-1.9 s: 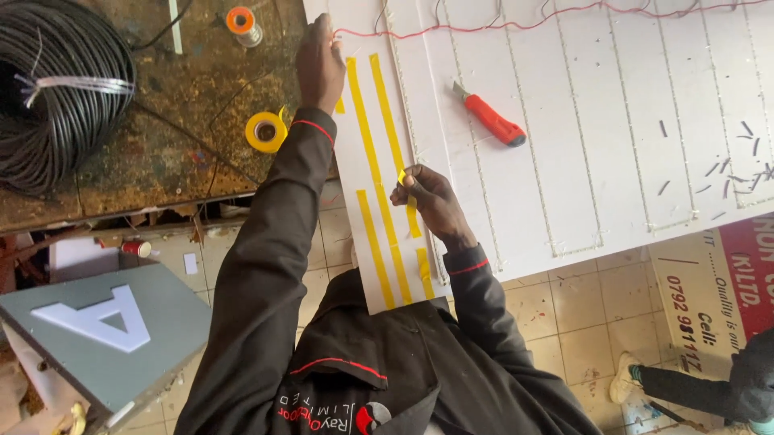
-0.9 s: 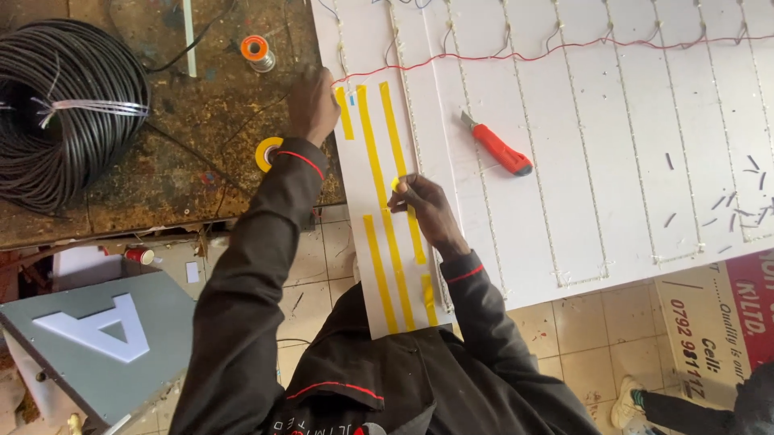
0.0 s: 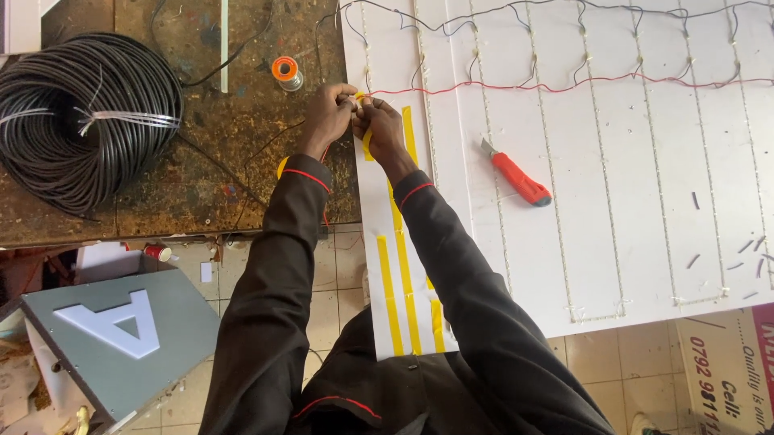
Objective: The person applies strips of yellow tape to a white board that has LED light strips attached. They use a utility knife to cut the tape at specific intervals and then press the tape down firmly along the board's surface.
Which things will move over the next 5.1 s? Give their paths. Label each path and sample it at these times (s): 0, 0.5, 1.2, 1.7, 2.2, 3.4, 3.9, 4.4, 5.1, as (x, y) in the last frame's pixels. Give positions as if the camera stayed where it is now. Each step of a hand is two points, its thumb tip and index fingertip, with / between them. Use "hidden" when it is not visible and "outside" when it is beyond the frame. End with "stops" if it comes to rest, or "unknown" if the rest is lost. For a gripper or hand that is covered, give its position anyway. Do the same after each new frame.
short yellow tape strip: (363, 106) (350, 100) (365, 102) (360, 103) (346, 90) (358, 90) (350, 93) (352, 90) (366, 97)
thin red wire: (526, 88) (516, 84) (524, 89) (524, 86) (523, 86) (511, 95) (523, 94) stops
left hand: (352, 98)/(357, 91) (336, 93)/(352, 92) (356, 110)/(354, 103) (354, 113)/(355, 102) (350, 100)/(354, 98) (339, 98)/(350, 99) (353, 104)/(350, 88) (346, 108)/(350, 104) (346, 95)/(354, 101)
right hand: (363, 99)/(362, 98) (356, 98)/(354, 104) (366, 80)/(359, 88) (366, 75)/(362, 88) (368, 106)/(365, 101) (362, 80)/(348, 78) (354, 85)/(349, 84) (359, 107)/(351, 75) (356, 88)/(348, 86)

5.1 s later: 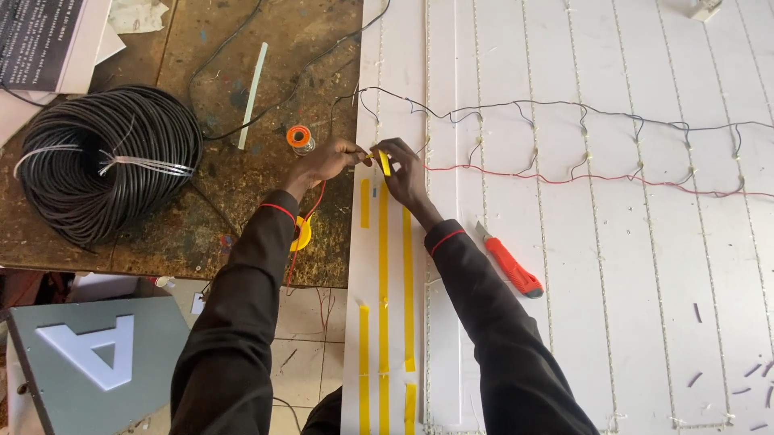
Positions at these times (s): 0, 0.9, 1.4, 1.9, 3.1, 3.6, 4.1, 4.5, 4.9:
short yellow tape strip: (383, 162) (368, 150) (367, 164) (374, 149) (370, 157) (363, 145) (365, 156) (372, 154) (370, 144)
left hand: (365, 158)/(372, 164) (365, 164)/(364, 161) (358, 151)/(360, 162) (366, 161)/(365, 147) (367, 153)/(365, 156) (357, 150)/(360, 147) (350, 154)/(357, 147) (363, 155)/(364, 155) (365, 148)/(358, 158)
right hand: (375, 154)/(369, 151) (376, 160)/(369, 124) (371, 159)/(366, 155) (365, 143)/(364, 141) (376, 152)/(371, 155) (371, 153)/(367, 153) (371, 154)/(368, 153) (373, 153)/(366, 148) (375, 153)/(371, 157)

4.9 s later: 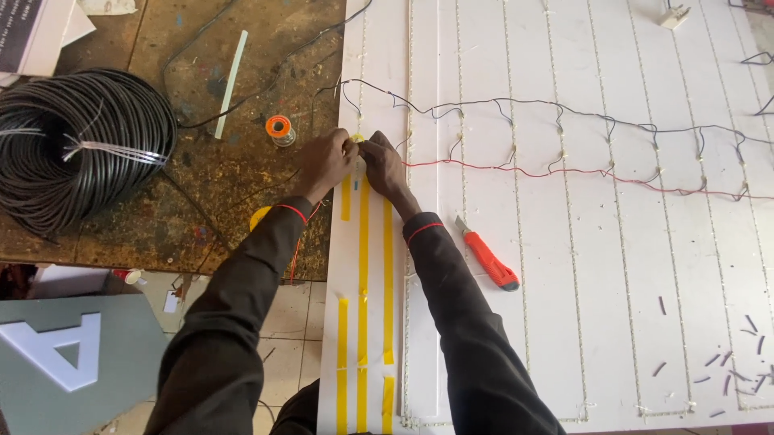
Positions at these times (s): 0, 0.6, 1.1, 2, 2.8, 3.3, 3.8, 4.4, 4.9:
short yellow tape strip: (357, 140) (352, 130) (356, 160) (349, 143) (348, 160) (356, 160) (355, 155) (355, 153) (361, 154)
left hand: (352, 144)/(345, 154) (354, 153)/(357, 150) (352, 167)/(345, 162) (352, 147)/(351, 152) (335, 160)/(346, 144) (343, 165)/(356, 155) (350, 148)/(344, 134) (350, 160)/(356, 159) (349, 156)/(353, 159)

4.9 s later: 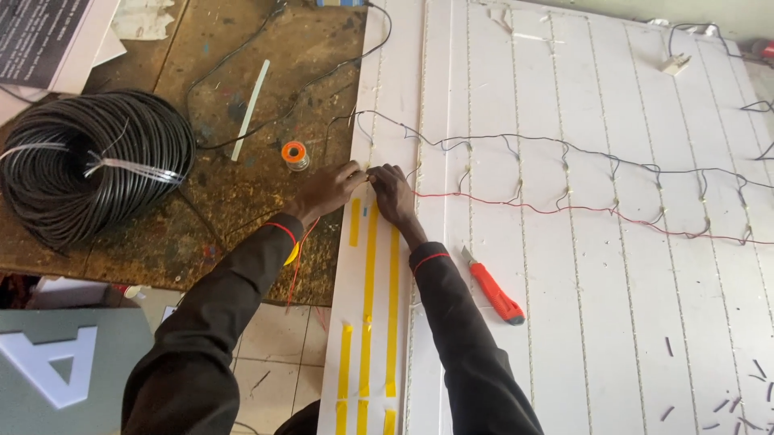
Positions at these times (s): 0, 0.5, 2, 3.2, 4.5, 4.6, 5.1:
short yellow tape strip: (354, 222) (354, 222) (354, 222) (354, 222) (361, 252) (361, 254) (383, 261)
thin red wire: (510, 203) (510, 204) (508, 202) (498, 200) (506, 223) stops
left hand: (355, 178)/(359, 181) (358, 173)/(357, 161) (350, 177)/(357, 188) (344, 186)/(350, 179) (372, 221)/(371, 221) (375, 233)/(374, 232) (387, 247)/(384, 246)
right hand: (368, 174)/(365, 174) (368, 174)/(365, 175) (368, 178)/(362, 176) (374, 197)/(362, 177) (390, 261)/(387, 251) (400, 258)/(395, 241) (396, 247)/(375, 244)

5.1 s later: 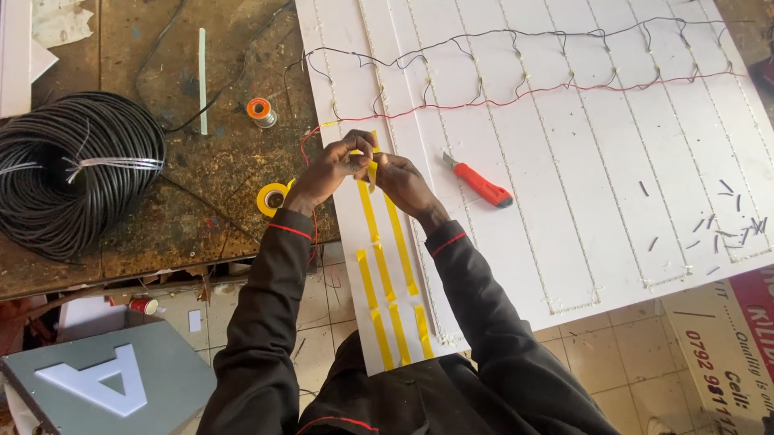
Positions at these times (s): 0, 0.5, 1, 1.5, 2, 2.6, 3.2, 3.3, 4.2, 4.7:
short yellow tape strip: (371, 169) (419, 148) (410, 163) (410, 148) (376, 116) (370, 94) (365, 100) (361, 103) (364, 99) (365, 96)
thin red wire: (473, 103) (480, 102) (477, 104) (477, 91) stops
left hand: (370, 155)/(368, 157) (377, 124)/(370, 114) (365, 115)/(378, 116) (382, 110)/(382, 104) (363, 101)/(372, 82) (359, 95)/(365, 83) (358, 97)/(368, 98) (356, 98)/(365, 100) (368, 100)/(368, 104) (365, 100)/(362, 90)
right hand: (379, 155)/(359, 159) (422, 139)/(418, 140) (410, 155)/(404, 157) (411, 140)/(406, 142) (380, 110)/(374, 115) (373, 90)/(371, 91) (368, 95)/(362, 106) (365, 95)/(360, 108) (377, 59)/(376, 66) (373, 101)/(373, 100)

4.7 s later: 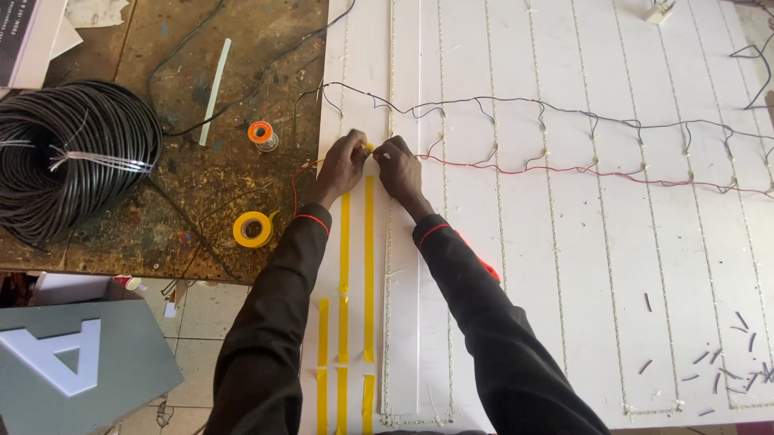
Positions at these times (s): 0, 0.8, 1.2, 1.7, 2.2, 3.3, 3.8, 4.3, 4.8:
short yellow tape strip: (368, 149) (372, 147) (370, 144) (378, 139) (381, 134) (377, 147) (378, 139) (370, 145) (378, 152)
left hand: (366, 153)/(365, 143) (363, 144)/(373, 149) (363, 137)/(372, 148) (369, 151)/(373, 156) (373, 151)/(378, 147) (368, 152)/(378, 153) (375, 153)/(373, 145) (373, 155)/(374, 152) (371, 152)/(380, 143)
right hand: (376, 154)/(376, 153) (379, 149)/(376, 134) (374, 143)/(374, 129) (384, 134)/(377, 131) (385, 123)/(385, 129) (380, 141)/(375, 139) (379, 137)/(373, 134) (381, 153)/(381, 137) (383, 148)/(381, 149)

